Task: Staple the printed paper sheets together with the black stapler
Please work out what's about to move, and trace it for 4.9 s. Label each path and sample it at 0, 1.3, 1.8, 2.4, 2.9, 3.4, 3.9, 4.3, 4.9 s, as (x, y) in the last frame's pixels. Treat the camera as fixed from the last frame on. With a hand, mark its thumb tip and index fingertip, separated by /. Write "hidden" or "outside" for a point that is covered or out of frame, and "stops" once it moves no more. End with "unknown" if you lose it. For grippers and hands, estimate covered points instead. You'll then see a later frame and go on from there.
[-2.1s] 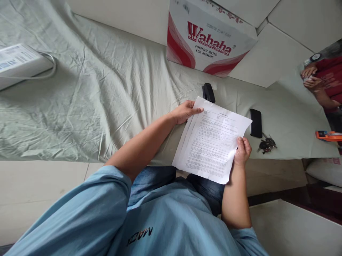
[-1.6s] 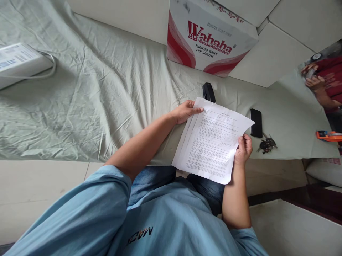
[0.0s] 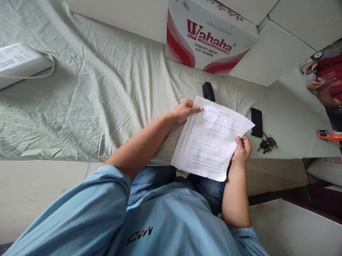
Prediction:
left hand: (205, 109)/(204, 111) (206, 107)/(204, 111) (203, 97)/(208, 111) (203, 96)/(208, 109) (208, 99)/(210, 111) (207, 100)/(208, 109) (207, 99)/(209, 109) (208, 99)/(209, 109) (208, 101)/(209, 109)

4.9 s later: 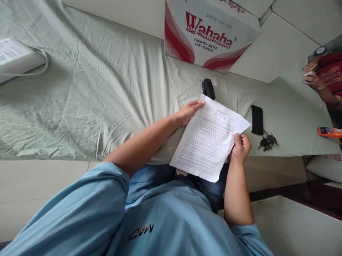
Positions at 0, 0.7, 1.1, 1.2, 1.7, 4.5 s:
stack of printed paper sheets: (208, 139) (207, 139) (207, 138) (208, 138) (208, 136) (240, 121)
right hand: (236, 133)/(235, 138) (234, 133)/(234, 137) (234, 131)/(237, 131) (237, 130)/(240, 129) (234, 124)/(233, 125) (239, 143)/(243, 136)

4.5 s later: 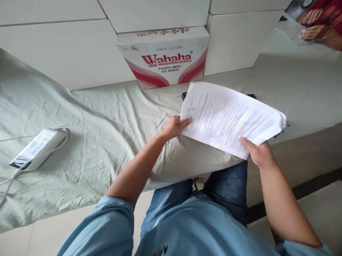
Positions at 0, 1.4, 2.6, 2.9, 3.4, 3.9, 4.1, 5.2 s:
stack of printed paper sheets: (230, 118) (226, 132) (214, 145) (201, 145) (204, 150) stops
right hand: (237, 141)/(241, 131) (224, 153)/(228, 145) (211, 179)/(211, 170) (242, 154)/(241, 143) (223, 138)/(224, 135) (225, 137)/(228, 137) (229, 136)/(231, 138) (225, 136)/(227, 138)

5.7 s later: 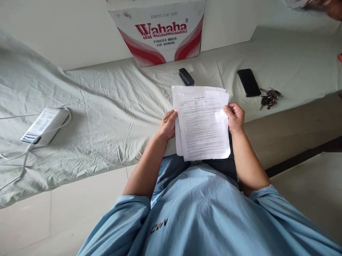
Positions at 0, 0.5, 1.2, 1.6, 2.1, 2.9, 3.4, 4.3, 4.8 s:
stack of printed paper sheets: (202, 123) (201, 122) (201, 122) (199, 120) (199, 116) (200, 110) (200, 109) stops
left hand: (179, 109)/(181, 112) (177, 107)/(181, 111) (182, 109)/(186, 111) (180, 109)/(183, 110) (176, 107)/(182, 109) (188, 116)/(188, 116) (182, 109)/(186, 115) (181, 108)/(184, 113) (176, 106)/(182, 112)
right hand: (224, 106)/(225, 110) (223, 104)/(225, 108) (223, 104)/(224, 108) (224, 105)/(225, 103) (213, 110)/(212, 109) (221, 108)/(221, 116) (218, 109)/(216, 111) (218, 109)/(219, 115) (218, 111)/(217, 113)

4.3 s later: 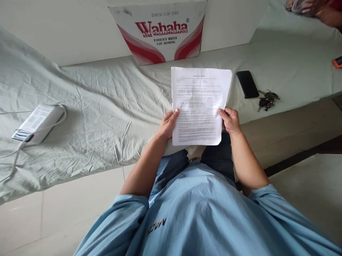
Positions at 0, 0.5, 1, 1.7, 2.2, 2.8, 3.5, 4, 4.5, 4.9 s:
stack of printed paper sheets: (199, 107) (199, 107) (200, 110) (208, 101) (226, 62) (206, 99) (205, 117) (205, 123) (203, 125) (200, 126)
left hand: (180, 108)/(183, 113) (175, 106)/(181, 112) (177, 108)/(183, 113) (189, 115)/(187, 119) (185, 107)/(180, 113) (191, 107)/(189, 115) (187, 110)/(191, 121) (188, 108)/(191, 115) (193, 113)/(194, 120) (192, 113)/(192, 124)
right hand: (217, 110)/(218, 116) (217, 112)/(216, 114) (218, 110)/(216, 112) (223, 104)/(223, 112) (224, 102)/(225, 88) (221, 95)/(218, 98) (222, 105)/(218, 108) (218, 116)/(215, 115) (213, 94)/(210, 86) (187, 100)/(182, 102)

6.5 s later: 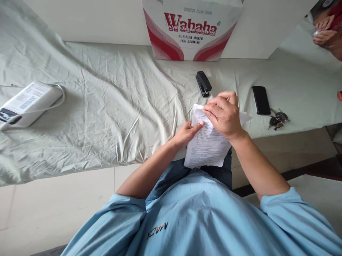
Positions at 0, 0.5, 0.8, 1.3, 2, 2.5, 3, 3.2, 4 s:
stack of printed paper sheets: (211, 137) (211, 136) (211, 136) (210, 136) (213, 134) (219, 130) (224, 128) (228, 125) (225, 126)
left hand: (206, 122)/(204, 130) (206, 123)/(204, 131) (206, 122)/(202, 133) (206, 122)/(202, 133) (202, 122)/(200, 131) (210, 115)/(205, 122) (209, 121)/(199, 130) (209, 128)/(196, 135) (196, 119)/(195, 117)
right hand: (204, 108)/(201, 109) (201, 107)/(201, 108) (202, 107)/(202, 110) (202, 105)/(201, 103) (233, 112)/(235, 114) (235, 119)/(232, 122) (244, 121)/(238, 125) (246, 120)/(240, 124) (230, 104)/(231, 110)

